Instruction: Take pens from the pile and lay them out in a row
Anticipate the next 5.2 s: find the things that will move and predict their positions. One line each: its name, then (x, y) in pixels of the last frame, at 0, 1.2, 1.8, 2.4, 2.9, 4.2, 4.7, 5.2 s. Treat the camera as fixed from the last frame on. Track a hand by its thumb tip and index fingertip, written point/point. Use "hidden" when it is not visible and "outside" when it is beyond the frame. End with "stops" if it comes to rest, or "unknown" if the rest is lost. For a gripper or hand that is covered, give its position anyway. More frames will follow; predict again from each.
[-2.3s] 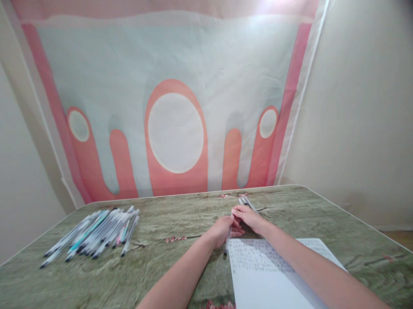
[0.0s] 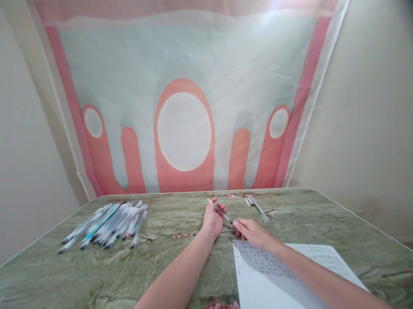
clear gel pen barrel: (224, 215) (229, 207) (228, 207) (228, 206) (228, 206) (228, 206) (227, 206) (202, 197)
left hand: (211, 200)/(216, 200) (229, 204)/(231, 203) (228, 205)/(230, 205) (227, 205)/(230, 204) (227, 205)/(229, 204) (227, 204)/(230, 204) (227, 204)/(229, 204) (202, 196)/(204, 195)
right hand: (235, 222)/(236, 233) (241, 217)/(239, 227) (240, 218)/(239, 224) (240, 217)/(238, 223) (240, 217)/(238, 222) (239, 218)/(238, 223) (239, 218)/(238, 224) (238, 222)/(240, 227)

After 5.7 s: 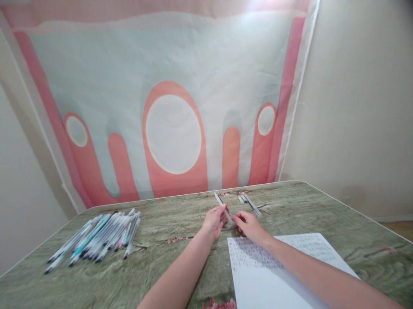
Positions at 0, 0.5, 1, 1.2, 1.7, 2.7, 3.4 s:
clear gel pen barrel: (223, 207) (224, 210) (235, 211) (239, 211) (240, 213) (242, 211) (242, 209)
thin pen ink refill: (233, 217) (232, 221) (248, 203) (251, 202) (250, 201) (252, 202) hidden
right hand: (234, 217)/(235, 223) (233, 220)/(233, 222) (249, 205)/(247, 206) (251, 203)/(249, 204) (250, 203)/(248, 205) (253, 198)/(250, 195) (247, 204)/(244, 203)

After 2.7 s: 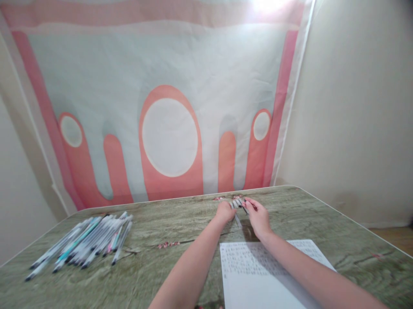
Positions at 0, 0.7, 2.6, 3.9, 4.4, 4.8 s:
left hand: (236, 211)/(233, 212) (234, 220)/(235, 214) unknown
right hand: (247, 203)/(244, 200) (241, 209)/(238, 208) (211, 236)/(212, 238) (220, 217)/(215, 223) stops

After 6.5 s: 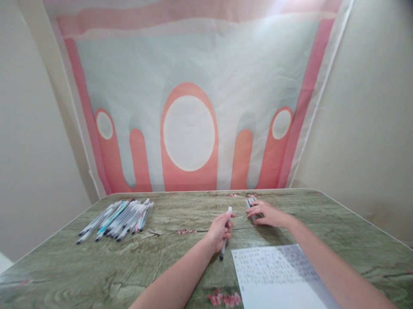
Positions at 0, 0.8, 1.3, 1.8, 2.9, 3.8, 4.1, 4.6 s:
clear gel pen barrel: (226, 233) (226, 233) (226, 234) (226, 234) (226, 234) (227, 234) (235, 229) (238, 214)
left hand: (229, 213)/(234, 216) (229, 212)/(234, 216) (229, 212)/(234, 216) (229, 212)/(234, 218) (229, 213)/(234, 218) (229, 213)/(234, 217) (240, 213)/(244, 219) (249, 202)/(249, 206)
right hand: (257, 224)/(249, 218) (254, 223)/(250, 217) (252, 218)/(247, 212) (250, 219)/(245, 215) (258, 213)/(249, 217) (255, 212)/(245, 214) (250, 210)/(246, 208) (250, 211)/(249, 213)

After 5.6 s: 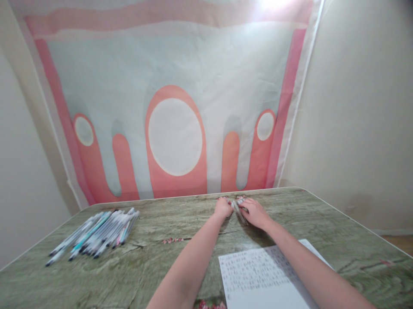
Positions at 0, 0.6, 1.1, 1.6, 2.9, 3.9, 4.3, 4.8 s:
clear gel pen barrel: (228, 203) (227, 203) (220, 228) (210, 217) (211, 211) stops
left hand: (232, 211)/(232, 207) (235, 208)/(234, 210) (216, 208)/(221, 207) (200, 204)/(203, 201) (210, 210)/(210, 207) stops
right hand: (241, 210)/(239, 209) (248, 203)/(245, 202) (228, 214)/(226, 218) (220, 226)/(221, 234) (222, 221)/(225, 227) (223, 219)/(223, 227) (222, 221)/(223, 228) (221, 224)/(224, 228)

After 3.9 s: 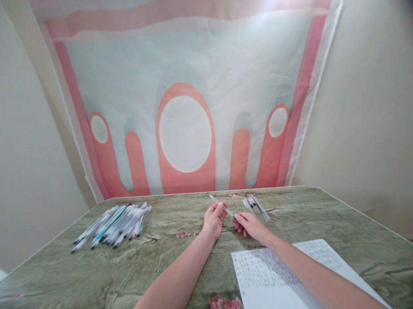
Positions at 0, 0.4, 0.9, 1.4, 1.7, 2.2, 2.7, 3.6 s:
clear gel pen barrel: (223, 206) (223, 206) (222, 206) (222, 206) (222, 207) (222, 207) (209, 201) (220, 211)
thin pen ink refill: hidden hidden hidden hidden hidden hidden (226, 215) (235, 223)
left hand: (221, 205)/(221, 205) (221, 205)/(220, 205) (221, 205)/(220, 205) (221, 205)/(219, 205) (221, 205)/(219, 205) (221, 205)/(220, 205) (208, 199)/(208, 199) (220, 205)/(218, 206)

